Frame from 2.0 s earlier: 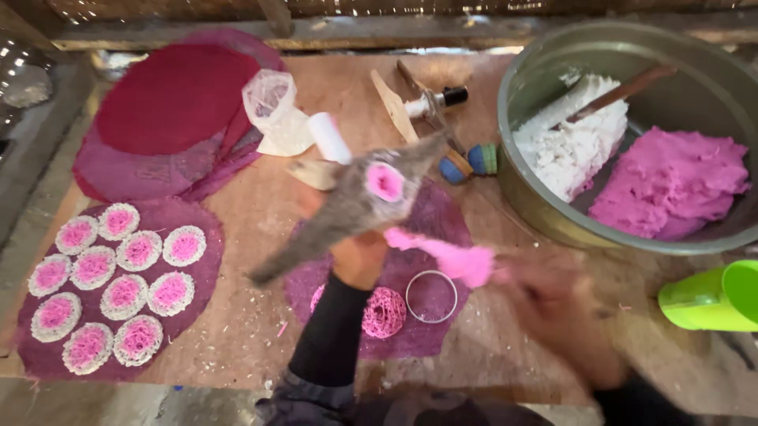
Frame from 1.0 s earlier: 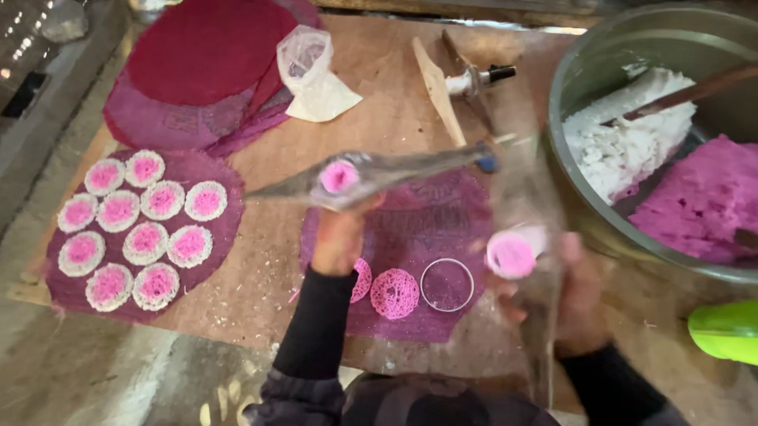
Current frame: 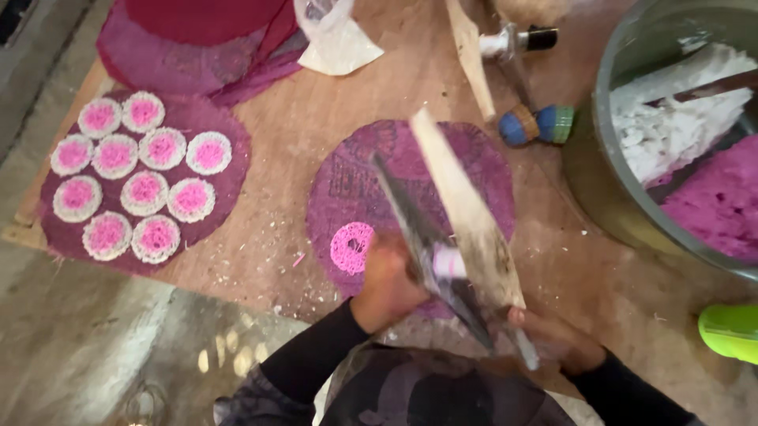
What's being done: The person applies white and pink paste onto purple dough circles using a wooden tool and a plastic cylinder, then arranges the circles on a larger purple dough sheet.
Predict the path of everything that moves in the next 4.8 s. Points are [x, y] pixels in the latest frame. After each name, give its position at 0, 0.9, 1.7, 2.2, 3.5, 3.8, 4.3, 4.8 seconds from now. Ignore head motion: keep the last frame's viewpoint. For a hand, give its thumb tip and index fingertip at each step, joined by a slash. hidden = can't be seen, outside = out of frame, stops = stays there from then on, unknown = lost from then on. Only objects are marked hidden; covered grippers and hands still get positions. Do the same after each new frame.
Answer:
dark wooden press handle with dough barrel: [429, 254] [513, 202] [534, 179] [486, 198] [409, 260] [415, 249] [391, 246] [401, 235]
light wooden plunger with white cylinder: [480, 243] [579, 204] [593, 181] [534, 216] [455, 246] [467, 241] [430, 236] [457, 235]
left hand: [450, 284]/[430, 244] [430, 316]/[439, 300] [328, 193]/[308, 187] [358, 123]/[331, 84] [328, 188]/[346, 218] [352, 186]/[364, 215] [315, 172]/[330, 202] [345, 168]/[359, 198]
right hand: [510, 311]/[475, 283] [563, 284]/[527, 235] [549, 267]/[558, 238] [537, 296]/[533, 263] [509, 264]/[521, 282] [520, 262]/[551, 282] [479, 262]/[494, 261] [506, 263]/[523, 259]

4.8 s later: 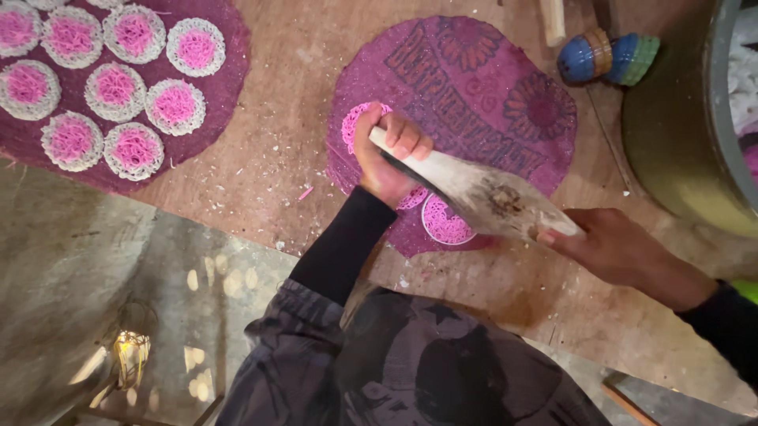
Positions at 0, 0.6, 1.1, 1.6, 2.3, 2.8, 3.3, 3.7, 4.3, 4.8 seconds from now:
dark wooden press handle with dough barrel: [426, 189] [437, 195] [373, 184] [383, 187] [402, 209] [596, 192] [647, 264] [652, 242] [667, 247] [667, 247]
light wooden plunger with white cylinder: [491, 196] [518, 179] [459, 167] [461, 166] [513, 212] [696, 235] [641, 266] [662, 250] [694, 250] [694, 250]
white ring mold: [450, 219] [450, 219] [457, 229] [457, 228] [508, 199] stops
round purple printed mesh sheet: [452, 124] [452, 124] [452, 124] [452, 124] [452, 124] [452, 124] [452, 124] [452, 124] [453, 144] [460, 145]
left hand: [371, 100]/[384, 141] [494, 221]/[499, 161] [457, 207]/[452, 160] [455, 205]/[450, 161] [468, 234]/[468, 180] [503, 269]/[505, 249] [360, 223]/[328, 192] [351, 182]/[315, 162] [335, 171]/[318, 165] [338, 170]/[323, 164]
right hand: [541, 234]/[553, 228] [538, 246]/[526, 225] [452, 248]/[458, 200] [459, 249]/[473, 194] [560, 269]/[527, 217] [599, 288]/[613, 271] [613, 320]/[670, 325] [608, 263]/[664, 243] [557, 113]/[579, 101] [560, 126]/[570, 119]

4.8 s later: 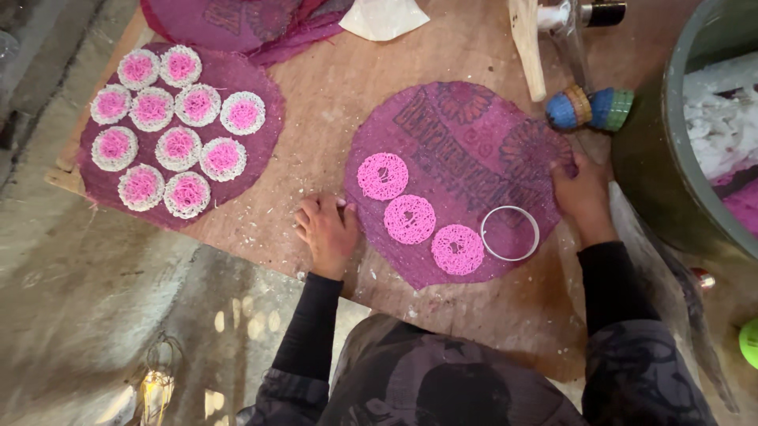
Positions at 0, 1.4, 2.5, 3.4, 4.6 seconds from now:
dark wooden press handle with dough barrel: [675, 278] [675, 278] [492, 197] [464, 223] [388, 216]
light wooden plunger with white cylinder: [634, 243] [634, 243] [574, 237] [703, 266] [537, 143]
round purple printed mesh sheet: [458, 182] [447, 200] [447, 192] stops
left hand: [353, 208]/[339, 203] [480, 146]/[481, 98] [522, 219]/[525, 186] [473, 270]/[500, 241] [473, 187]/[473, 130]
right hand: [553, 165]/[561, 158] [648, 325]/[722, 309] [671, 87]/[660, 71] [640, 260]/[673, 241] outside

